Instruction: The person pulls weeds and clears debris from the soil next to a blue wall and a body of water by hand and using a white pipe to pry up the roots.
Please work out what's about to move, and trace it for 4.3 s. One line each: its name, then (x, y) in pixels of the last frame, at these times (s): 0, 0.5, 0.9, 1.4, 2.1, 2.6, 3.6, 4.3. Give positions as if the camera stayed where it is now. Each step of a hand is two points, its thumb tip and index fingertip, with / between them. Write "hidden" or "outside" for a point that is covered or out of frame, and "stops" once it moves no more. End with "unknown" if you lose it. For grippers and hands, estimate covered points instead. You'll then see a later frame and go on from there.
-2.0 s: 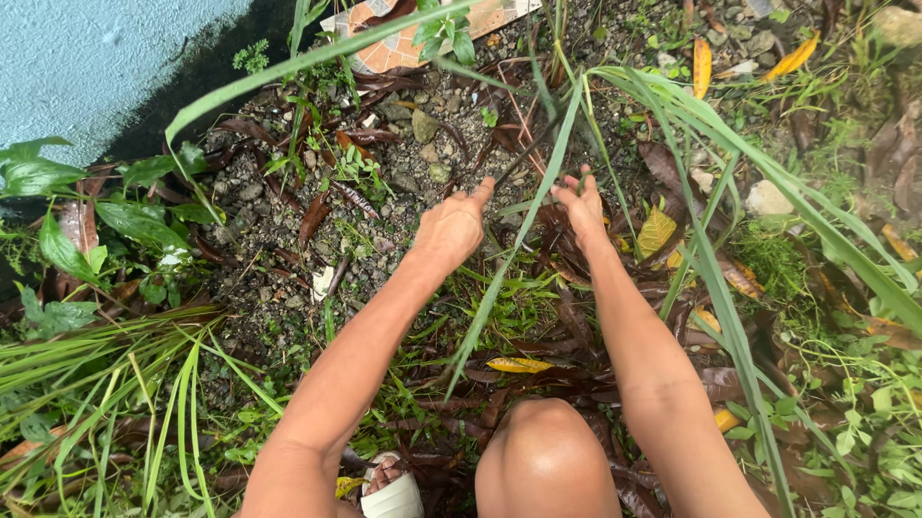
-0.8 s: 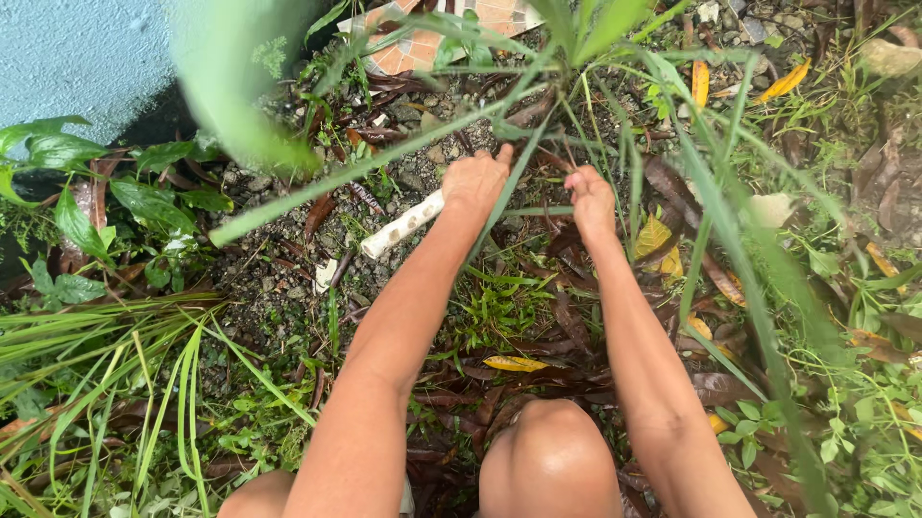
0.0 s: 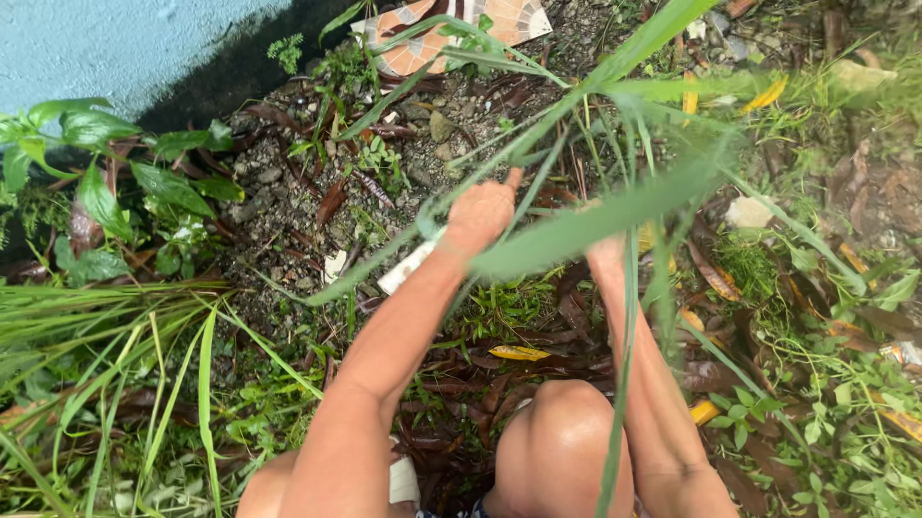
knife with white pipe handle: (449, 235) (400, 258) (427, 240) (448, 357) (449, 296) (441, 44) (490, 255) (481, 264)
brown dead leaves: (640, 182) (693, 211) hidden hidden hidden hidden hidden hidden
left hand: (496, 192)/(512, 166) (438, 226)/(455, 205) (423, 243)/(425, 249) (506, 350)/(539, 329) (507, 295)/(535, 269) (433, 41)/(447, 16) (500, 230)/(501, 212) (495, 210)/(498, 219)
right hand: (591, 210)/(588, 219) (720, 220)/(707, 230) (757, 319)/(731, 333) (645, 295)/(676, 262) (645, 183)/(674, 113) (778, 181)/(813, 139) (702, 155)/(776, 111) (705, 139)/(767, 95)

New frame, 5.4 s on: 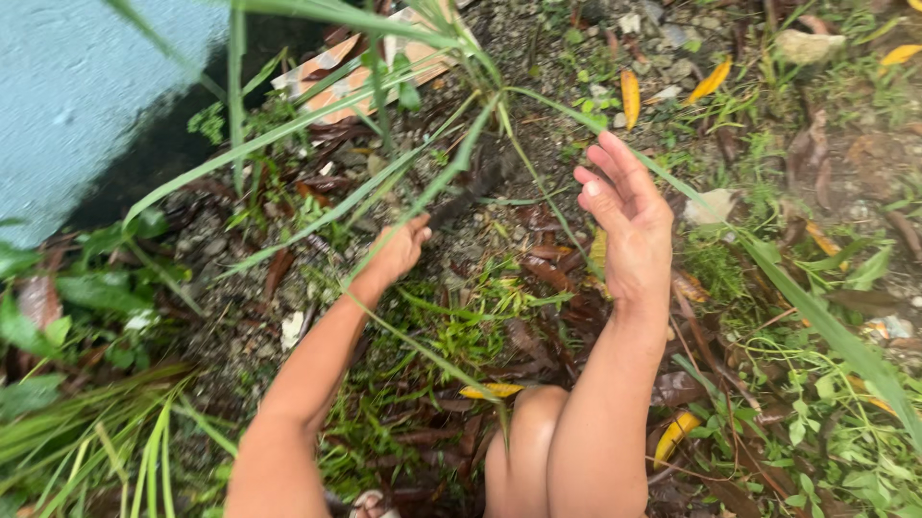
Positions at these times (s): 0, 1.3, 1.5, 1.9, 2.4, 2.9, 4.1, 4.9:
knife with white pipe handle: (418, 227) (276, 363) (262, 347) (190, 339) (162, 329) (181, 326) (215, 368) (227, 364)
broad-leaved green weed: (55, 288) (55, 288) (55, 288) (55, 288) outside (106, 338) outside outside
left hand: (421, 230)/(424, 214) (262, 318)/(303, 323) (240, 333)/(259, 323) (225, 274)/(225, 271) (141, 280)/(119, 264) (226, 287)/(223, 290) outside (247, 317)/(244, 317)
right hand: (587, 183)/(611, 135) (218, 425)/(228, 321) (236, 342)/(244, 291) (142, 342)/(130, 320) (119, 333)/(112, 313) (141, 326)/(134, 310) (168, 369)/(172, 347) (181, 376)/(181, 365)

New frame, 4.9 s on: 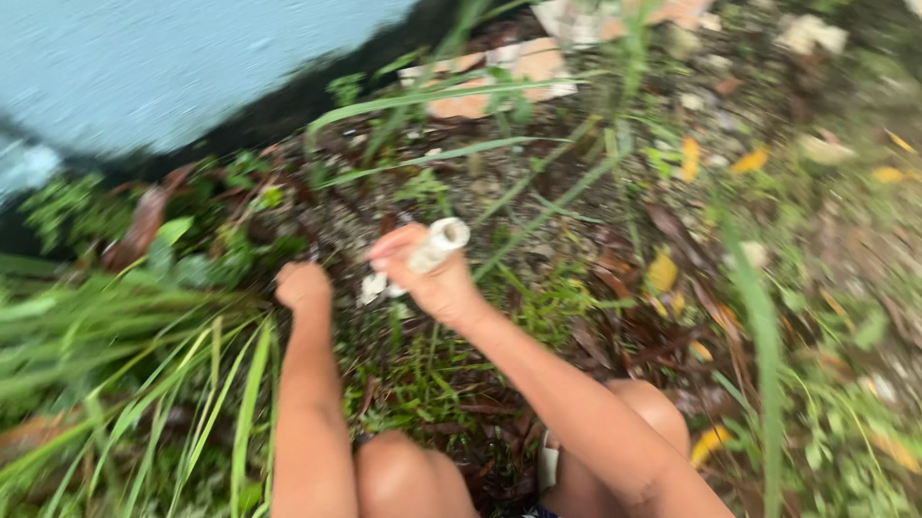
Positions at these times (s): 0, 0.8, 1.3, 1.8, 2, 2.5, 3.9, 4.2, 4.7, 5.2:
knife with white pipe handle: (418, 262) (391, 313) (459, 275) (431, 306) (424, 312) (385, 323) (407, 297) (406, 298) (409, 295) (406, 313)
leafy weed sprig: hidden hidden hidden hidden hidden hidden (288, 302) (306, 473) outside outside
left hand: (314, 275)/(307, 276) (338, 357)/(329, 355) outside (345, 374)/(337, 367) (346, 394)/(342, 392) (325, 422)/(325, 425) (353, 290)/(360, 277) (344, 437)/(351, 431) outside (295, 326)/(286, 328)
right hand: (379, 263)/(379, 255) (366, 327)/(360, 323) (419, 276)/(423, 260) (401, 299)/(405, 281) (405, 297)/(416, 277) (364, 311)/(371, 297) (380, 291)/(383, 289) (380, 290)/(388, 282) (387, 283)/(399, 269) (378, 309)/(384, 306)

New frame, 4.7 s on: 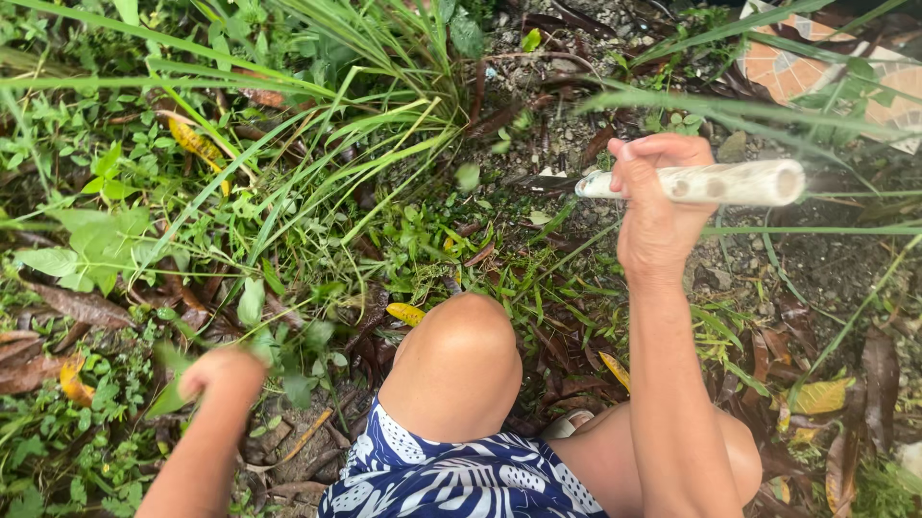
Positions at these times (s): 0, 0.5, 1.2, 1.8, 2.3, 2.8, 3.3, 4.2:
knife with white pipe handle: (634, 184) (601, 203) (619, 206) (680, 201) (672, 184) (573, 189) (541, 195) (540, 204)
leafy weed sprig: (238, 360) (271, 354) (271, 354) hidden hidden hidden hidden hidden
clump of long lemongrass blades: (375, 72) (375, 72) (375, 72) (375, 72) (375, 72) (375, 72) (364, 21) (388, 29)
left hand: (255, 378)/(229, 378) (463, 159)/(455, 155) (697, 60)/(693, 44) (568, 84)/(598, 59) (174, 383)/(155, 399) (406, 147)/(392, 126) (381, 107)/(381, 96) (340, 46)/(342, 47)
right hand: (627, 158)/(649, 153) (582, 180)/(589, 182) (608, 185)/(613, 182) (683, 172)/(698, 167) (670, 152)/(691, 146) (580, 163)/(598, 161) (529, 178)/(542, 171) (530, 189)/(536, 185)

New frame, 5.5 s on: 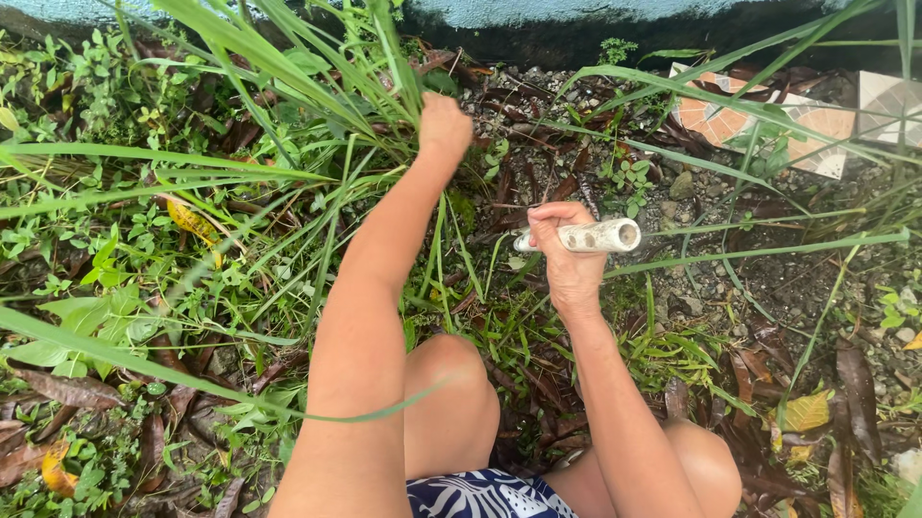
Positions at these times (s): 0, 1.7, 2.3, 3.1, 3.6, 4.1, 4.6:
knife with white pipe handle: (555, 239) (581, 240) (589, 242) (592, 238) (582, 238) (562, 238) (569, 246)
small green weed tuft: hidden hidden (461, 160) (515, 202) (391, 293) (322, 325) hidden
clump of long lemongrass blades: (353, 101) (360, 122) (360, 122) (360, 122) (360, 122) (360, 122) (338, 119)
right hand: (534, 220)/(540, 216) (560, 220)/(566, 218) (572, 220)/(579, 216) (580, 216)/(589, 212) (571, 213)/(582, 209) (547, 216)/(558, 211) (557, 224)/(568, 220)

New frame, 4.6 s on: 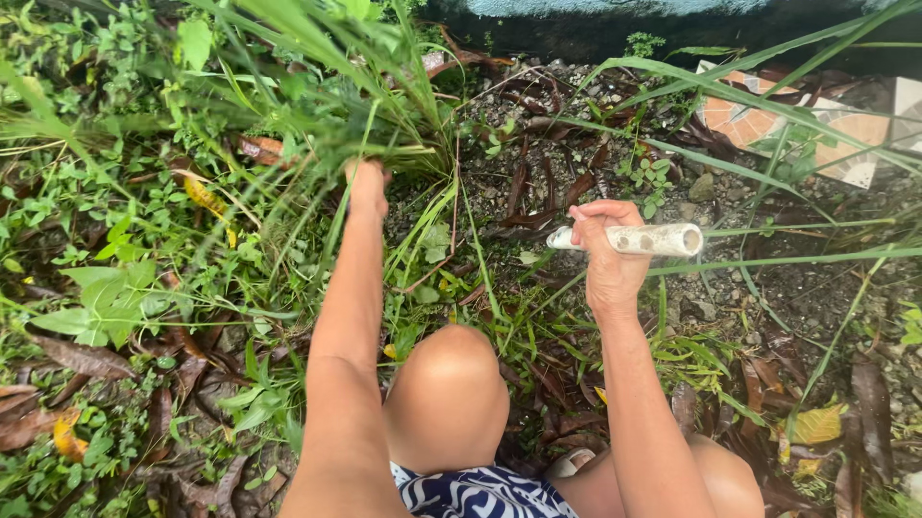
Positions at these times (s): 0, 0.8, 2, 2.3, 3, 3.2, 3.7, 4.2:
knife with white pipe handle: (588, 239) (595, 234) (582, 231) (588, 245) (555, 197) (552, 245) hidden hidden
clump of long lemongrass blades: (360, 101) (416, 77) (386, 90) (392, 84) (339, 76) (348, 135) (374, 134) (331, 107)
left hand: (377, 164)/(377, 156) (422, 94)/(410, 91) (270, 136)/(289, 134) (356, 121)/(353, 106) (340, 153)/(341, 159) (372, 192)/(370, 204) (384, 161)/(376, 187) (309, 121)/(308, 157)
right hand: (577, 216)/(589, 212) (583, 211)/(594, 207) (574, 210)/(585, 201) (580, 229)/(590, 221) (490, 181)/(521, 197) (485, 245)/(448, 178) outside/(767, 368) unknown

